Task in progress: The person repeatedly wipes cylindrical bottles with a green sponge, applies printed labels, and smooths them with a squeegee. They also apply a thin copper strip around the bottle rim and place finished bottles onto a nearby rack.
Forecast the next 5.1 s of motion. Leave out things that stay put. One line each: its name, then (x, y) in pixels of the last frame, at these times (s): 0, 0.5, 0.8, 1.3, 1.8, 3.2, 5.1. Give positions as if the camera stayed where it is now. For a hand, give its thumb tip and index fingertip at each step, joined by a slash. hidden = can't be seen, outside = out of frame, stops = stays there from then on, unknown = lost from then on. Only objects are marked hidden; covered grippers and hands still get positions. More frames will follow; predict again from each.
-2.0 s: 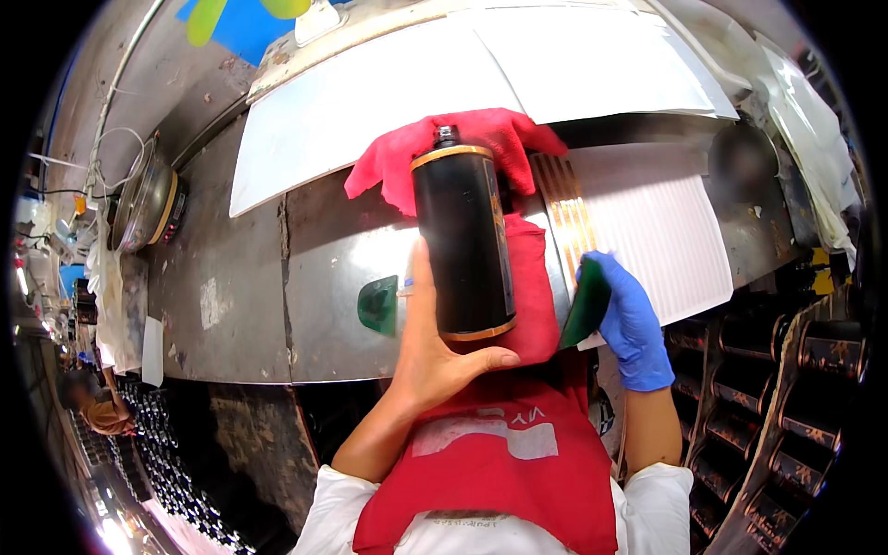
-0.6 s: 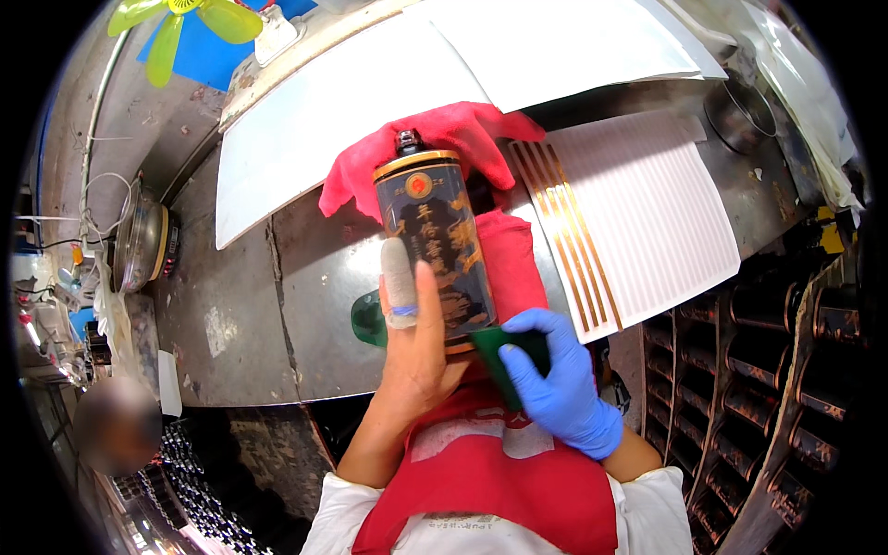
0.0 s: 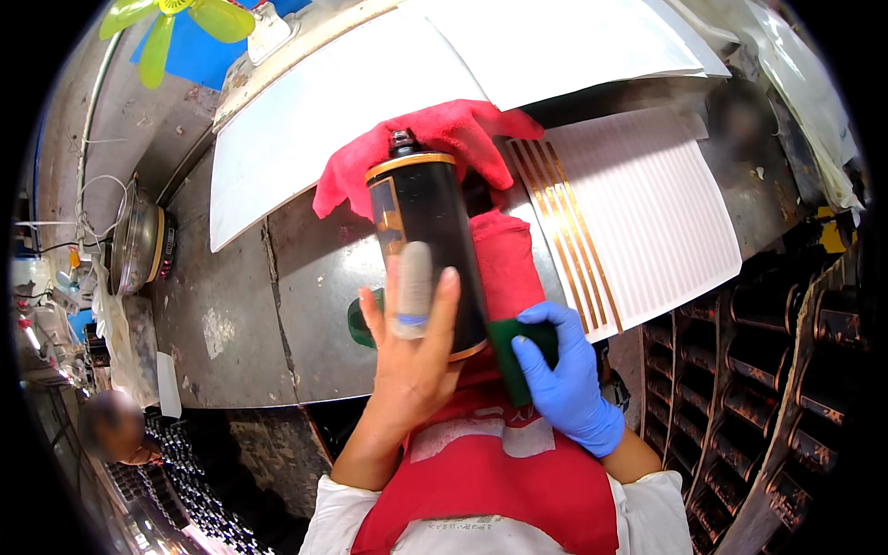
black bottle with gold bands: (425, 247) (427, 244) (426, 253) (432, 255) (436, 244) (771, 535) hidden
green rectangular squeegee: (520, 355) (499, 361) (528, 341) (550, 335) (440, 146) hidden hidden
left hand: (458, 342)/(442, 269) (459, 342)/(430, 261) (465, 355)/(385, 278) (458, 348)/(393, 276) (441, 383)/(355, 304) (445, 316)/(467, 292) (351, 262)/(336, 248)
right hand: (521, 341)/(530, 313) (502, 353)/(510, 323) (531, 326)/(541, 301) (552, 313)/(553, 289) (399, 123)/(423, 118) unknown

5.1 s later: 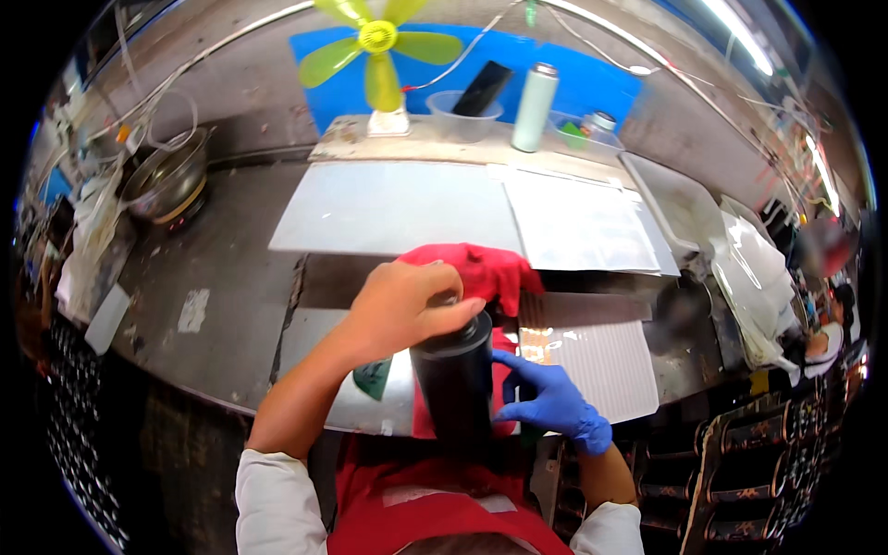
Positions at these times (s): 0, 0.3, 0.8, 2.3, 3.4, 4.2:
black bottle: (455, 377) (465, 335) (465, 343) (467, 342) (455, 336) (469, 341)
green rectangular squeegee: hidden (538, 384) (587, 296) (623, 256) (773, 333) (655, 306)
translucent white cover sheet: (580, 222) (580, 222) (578, 229) (581, 230) (748, 275) (747, 273)
left hand: (460, 305)/(443, 296) (472, 356)/(438, 290) (472, 362)/(437, 295) (475, 362)/(438, 295) (462, 353)/(430, 298) (474, 356)/(443, 300)
right hand: (496, 411)/(492, 351) (511, 352)/(513, 320) (558, 262)/(557, 261) (598, 228)/(596, 235) (784, 313)/(782, 316) (652, 273)/(654, 275)

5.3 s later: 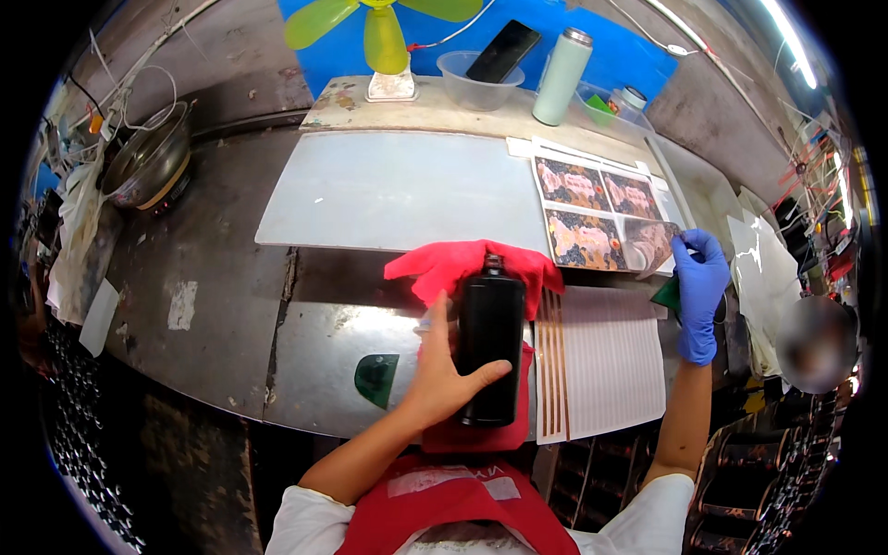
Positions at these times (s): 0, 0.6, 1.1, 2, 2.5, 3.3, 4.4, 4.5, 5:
green rectangular squeegee: (669, 293) (654, 347) (659, 431) (551, 372) (545, 367) (540, 358) (545, 445) stops
black and gold printed label: (648, 246) (656, 323) (602, 447) (489, 358) (488, 342) (489, 334) (488, 351) stops
left hand: (503, 363)/(445, 296) (501, 368)/(447, 294) (534, 387)/(537, 363) (449, 325)/(451, 320) (449, 308)/(448, 310) (455, 293)/(452, 298) (442, 389)/(438, 393) (441, 390)/(437, 394) (444, 398)/(437, 405)
right hand: (679, 237)/(681, 236) (649, 286)/(658, 281) (628, 379)/(638, 367) (525, 315)/(523, 318) (523, 310)/(524, 314) (522, 303)/(521, 310) (519, 393)/(518, 398) stops

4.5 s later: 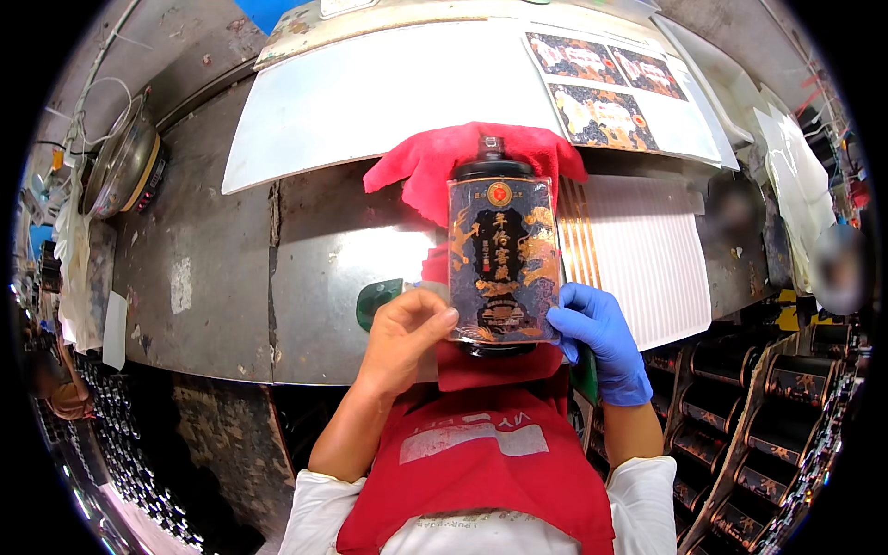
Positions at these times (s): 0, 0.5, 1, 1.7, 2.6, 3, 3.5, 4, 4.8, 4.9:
green rectangular squeegee: (586, 375) (588, 379) (584, 379) (588, 383) (570, 279) (567, 268) (567, 269) (576, 373) (577, 365) (576, 365)
left hand: (453, 315)/(449, 321) (457, 325)/(450, 335) (453, 328)/(449, 334) (449, 329)/(450, 318) (453, 211)/(443, 208) (455, 198)/(448, 199) (450, 198)/(441, 191) (475, 298)/(449, 226) (450, 324)/(441, 309) (446, 313)/(434, 290)
right hand: (551, 312)/(550, 318) (557, 313)/(556, 320) (548, 320)/(547, 321) (547, 326)/(548, 321) (541, 208)/(544, 206) (540, 196)/(545, 202) (541, 196)/(541, 200) (536, 311)/(543, 313) (546, 306)/(546, 304) (547, 305)/(547, 300)

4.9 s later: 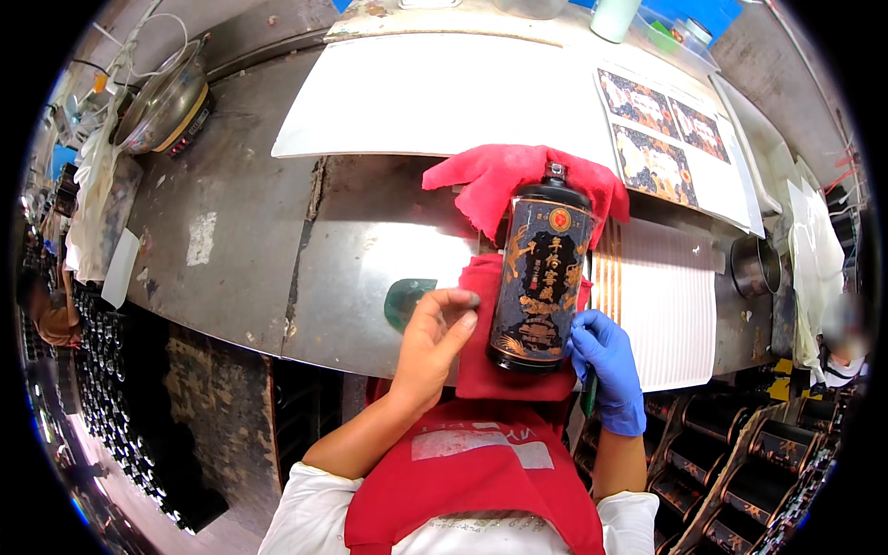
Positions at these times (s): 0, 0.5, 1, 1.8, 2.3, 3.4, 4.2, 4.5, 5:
green rectangular squeegee: (588, 393) (576, 375) (574, 352) (598, 321) (515, 341) (574, 290) (589, 317) (580, 271) (559, 371)
green rounded squeegee: (407, 302) (407, 302) (407, 302) (415, 294) (400, 313) (507, 276) (472, 303) (460, 287) (421, 303)
left hand: (480, 322)/(471, 297) (498, 323)/(486, 261) (529, 278)/(502, 207) (429, 303)/(409, 262) (412, 309)/(406, 285) (516, 255)/(502, 237) (477, 283)/(466, 270) (475, 279)/(467, 269) (430, 304)/(427, 280)
right hand: (572, 332)/(572, 327) (565, 308)/(563, 288) (548, 302)/(589, 226) (596, 329)/(601, 292) (544, 366)/(520, 358) (588, 283)/(607, 253) (594, 309)/(605, 285) (584, 263)/(601, 244) (562, 372)/(571, 350)

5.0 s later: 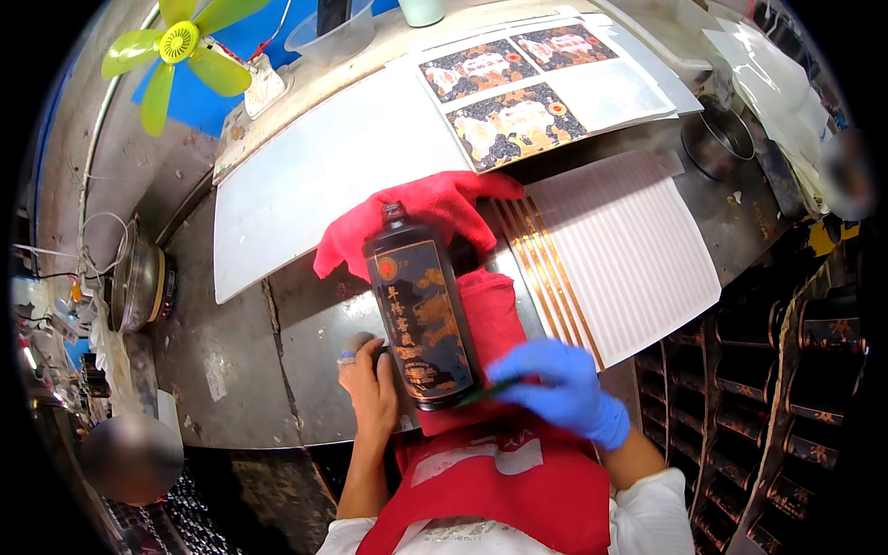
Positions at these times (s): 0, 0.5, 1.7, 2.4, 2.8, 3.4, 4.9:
green rectangular squeegee: (493, 390) (434, 402) (406, 237) (613, 384) (605, 386) (621, 426) (617, 246)
black and gold printed label: (420, 321) (429, 311) (453, 314) (445, 311) (444, 312) (444, 311) (432, 311)
thin copper strip: (568, 280) (568, 280) hidden (572, 282) (575, 283) (576, 287) (475, 227)
left hand: (386, 360)/(376, 341) (457, 380)/(416, 324) (475, 386)/(406, 333) (475, 390)/(394, 314) (467, 386)/(388, 317) (470, 386)/(392, 313) (379, 256)/(379, 258)
right hand: (502, 387)/(495, 366) (470, 405)/(446, 402) (413, 249)/(403, 222) (603, 337)/(627, 343) (603, 349)/(638, 348) (615, 378)/(623, 364) (575, 192)/(581, 199)

